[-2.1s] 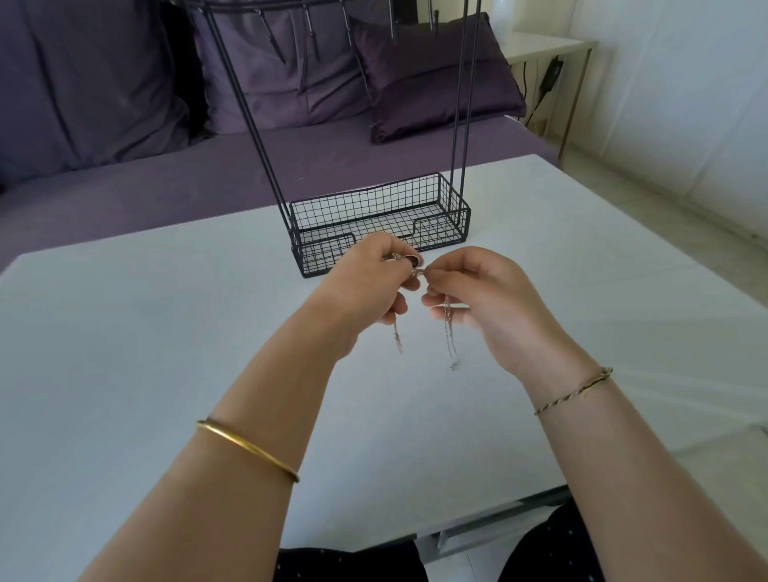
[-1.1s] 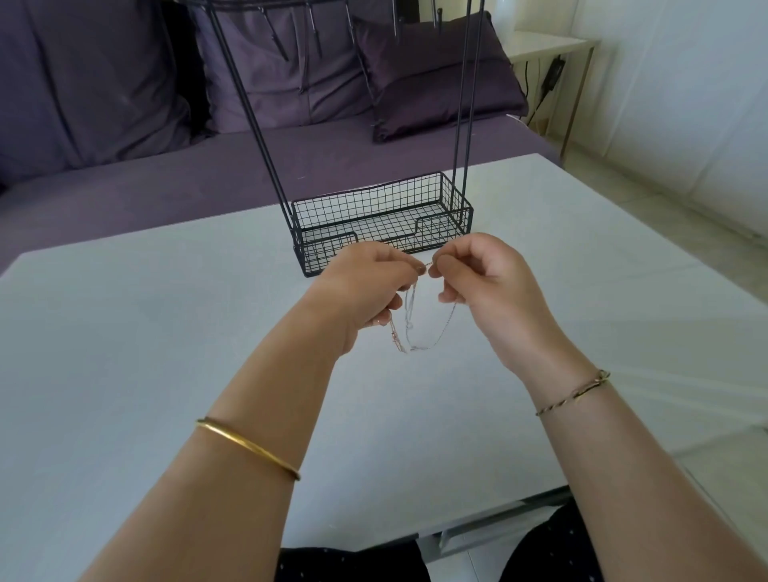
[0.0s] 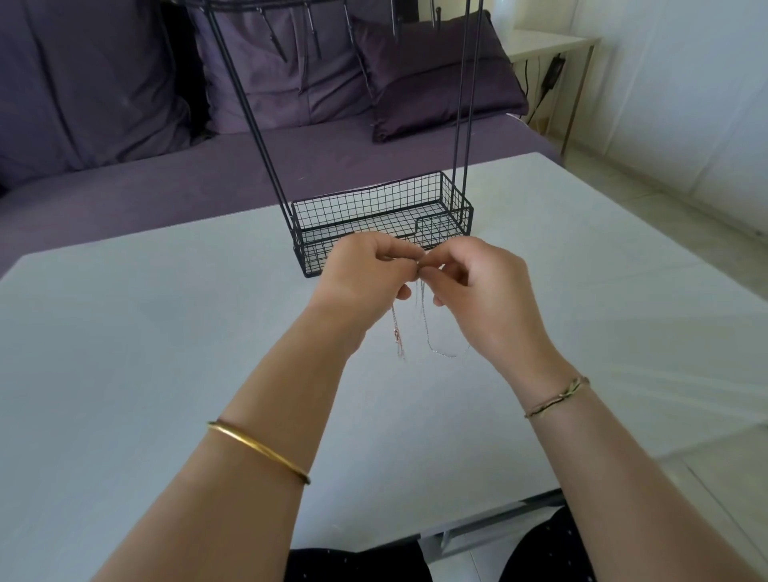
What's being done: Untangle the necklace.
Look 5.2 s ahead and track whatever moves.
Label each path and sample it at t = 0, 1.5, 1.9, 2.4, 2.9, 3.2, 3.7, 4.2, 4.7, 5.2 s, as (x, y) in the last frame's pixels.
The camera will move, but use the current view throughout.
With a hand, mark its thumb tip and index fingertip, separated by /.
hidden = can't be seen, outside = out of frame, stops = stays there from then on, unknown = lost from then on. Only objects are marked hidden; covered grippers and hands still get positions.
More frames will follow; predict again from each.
tangled thin chain necklace: (418, 278) (413, 293) (414, 289) (401, 286) (401, 288) (397, 288) (408, 288) (416, 291) (421, 294) (415, 292)
left hand: (411, 265)/(426, 255) (424, 268)/(424, 265) (416, 269)/(417, 271) (404, 260)/(409, 263) (396, 276)/(401, 260) (388, 267)/(402, 253) (404, 260)/(406, 246) (416, 261)/(409, 241) (401, 285)/(410, 278) (398, 265)/(412, 259)
right hand: (424, 266)/(419, 269) (438, 270)/(430, 273) (445, 260)/(439, 265) (439, 265)/(430, 261) (439, 275)/(428, 264) (429, 278)/(417, 270) (424, 268)/(419, 270) (425, 260)/(427, 269) (461, 250)/(454, 256) (433, 274)/(428, 267)

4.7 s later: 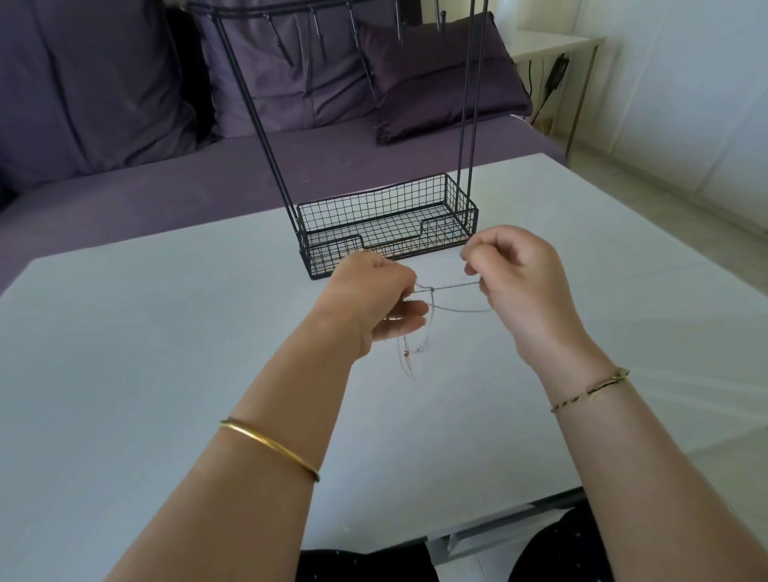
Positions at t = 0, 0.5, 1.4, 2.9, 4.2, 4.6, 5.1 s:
tangled thin chain necklace: (427, 296) (421, 294) (437, 299) (417, 292) (417, 302) (395, 302) (406, 286)
left hand: (407, 287)/(416, 280) (404, 267)/(417, 262) (418, 282)/(436, 289) (403, 269)/(414, 289) (411, 256)/(414, 280) (359, 266)/(379, 288) (281, 255)/(308, 269)
right hand: (467, 252)/(460, 258) (439, 276)/(434, 270) (465, 255)/(460, 260) (527, 261)/(524, 262) (417, 296)/(420, 299) (411, 294)/(415, 296) (425, 284)/(438, 275)

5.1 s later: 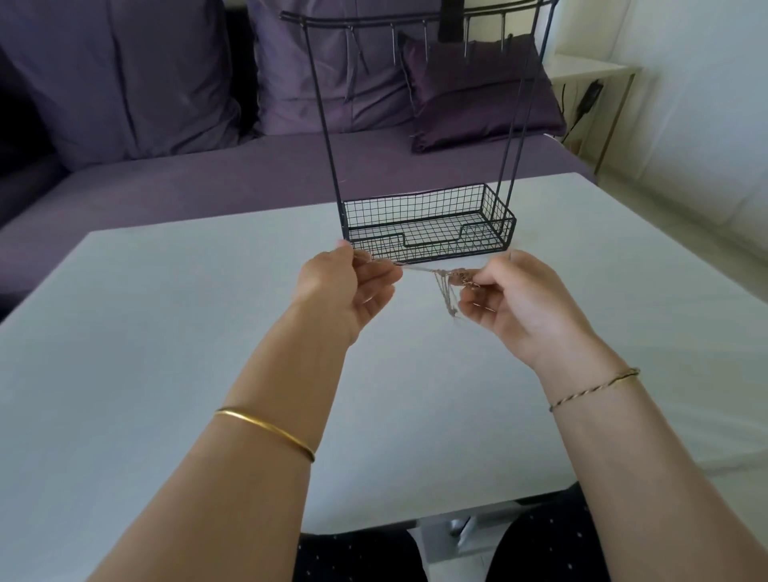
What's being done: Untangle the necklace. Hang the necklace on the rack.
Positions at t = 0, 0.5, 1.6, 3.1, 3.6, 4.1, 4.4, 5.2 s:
tangled thin chain necklace: (456, 280) (464, 304) (426, 326) (471, 352) (475, 356) (485, 340) (485, 327) (489, 327)
left hand: (342, 242)/(368, 256) (373, 224)/(400, 238) (452, 193)/(479, 211) (403, 305)/(425, 295) (481, 334)/(472, 324) (488, 332)/(495, 333) (486, 319)/(492, 321) (426, 326)/(441, 323)
right hand: (472, 280)/(487, 272) (477, 288)/(477, 278) (418, 306)/(407, 296) (502, 290)/(489, 269) (504, 291)/(498, 279) (514, 304)/(490, 292) (501, 306)/(482, 305) (488, 326)/(486, 323)

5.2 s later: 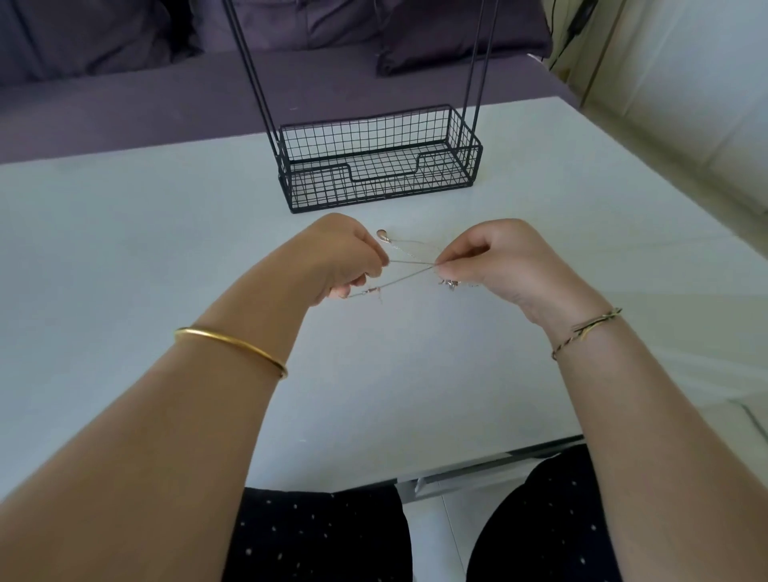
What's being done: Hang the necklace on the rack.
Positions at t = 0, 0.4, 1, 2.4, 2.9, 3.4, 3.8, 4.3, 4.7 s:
tangled thin chain necklace: (442, 274) (425, 276) (416, 276) (410, 248) (421, 248) (425, 248) (419, 248) (415, 250) (415, 241)
left hand: (370, 274)/(386, 270) (365, 259)/(378, 274) (395, 267)/(412, 258) (395, 238)/(395, 233) (409, 252)/(419, 252) (419, 243)/(419, 237) (411, 241)/(416, 236) (404, 241)/(411, 224) (403, 232)/(407, 210)
right hand: (441, 272)/(437, 269) (442, 287)/(429, 280) (420, 272)/(419, 277) (438, 239)/(447, 239) (458, 215)/(461, 213) (432, 239)/(425, 235) (423, 238)/(429, 236) (430, 245)/(430, 243) (434, 242)/(434, 243)

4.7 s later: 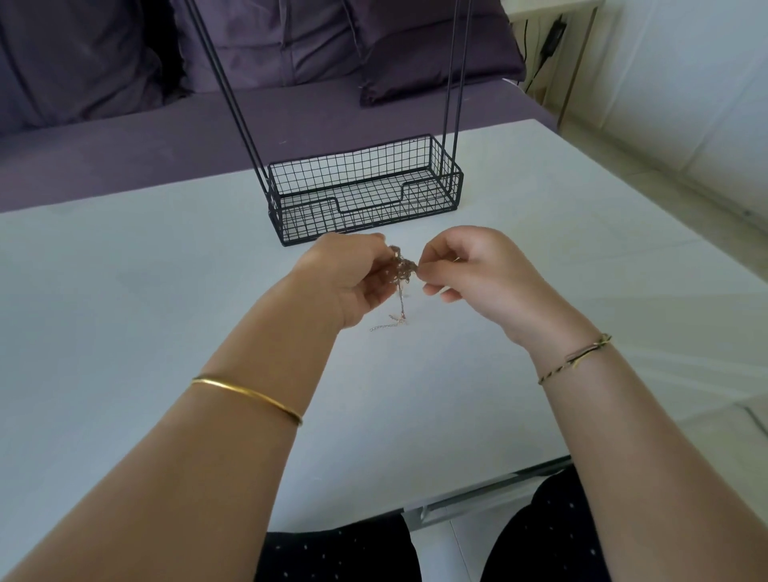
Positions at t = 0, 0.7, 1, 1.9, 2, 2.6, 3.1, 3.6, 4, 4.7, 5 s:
tangled thin chain necklace: (402, 270) (411, 282) (418, 274) (396, 282) (398, 285) (411, 284) (416, 278) (403, 271) (397, 276) (409, 269) (405, 264)
left hand: (390, 262)/(393, 241) (413, 259)/(403, 236) (415, 270)/(416, 251) (398, 253)/(409, 256) (402, 258)/(416, 260) (418, 256)/(419, 258) (403, 248)/(416, 254) (394, 238)/(403, 241) (402, 246)/(411, 250) (398, 249)/(405, 256) (389, 241)/(406, 249)
right hand: (420, 271)/(420, 273) (412, 273)/(414, 274) (428, 253)/(427, 250) (434, 259)/(432, 253) (433, 255)/(433, 248) (448, 248)/(442, 232) (459, 232)/(469, 216) (439, 273)/(436, 252) (444, 247)/(441, 251) (485, 240)/(488, 239) (480, 252)/(480, 248)

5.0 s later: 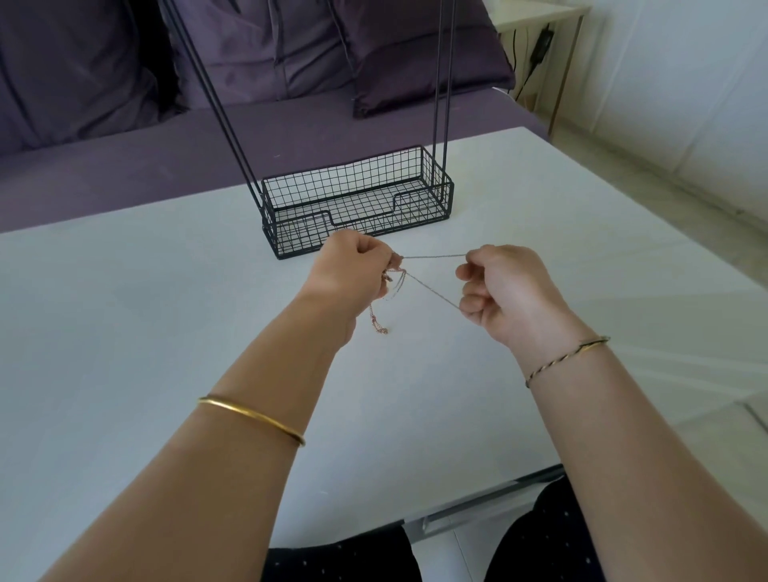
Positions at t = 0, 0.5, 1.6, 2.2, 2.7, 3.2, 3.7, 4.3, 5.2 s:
tangled thin chain necklace: (397, 275) (392, 276) (361, 302) (367, 324) (375, 299) (350, 275) (376, 291) (398, 300) (381, 302)
left hand: (380, 253)/(397, 260) (375, 259)/(394, 242) (368, 279)/(382, 298) (388, 310)/(404, 331) (389, 288)/(395, 278) (355, 268)/(362, 252) (370, 276)/(388, 237) (391, 281)/(407, 226) (380, 273)/(391, 275)
right hand: (471, 261)/(470, 258) (448, 281)/(416, 286) (391, 248)/(382, 256) (415, 229)/(408, 234) (422, 223)/(410, 257) (421, 232)/(415, 261) (430, 265)/(423, 261) (435, 263)/(433, 272) (425, 277)/(426, 283)

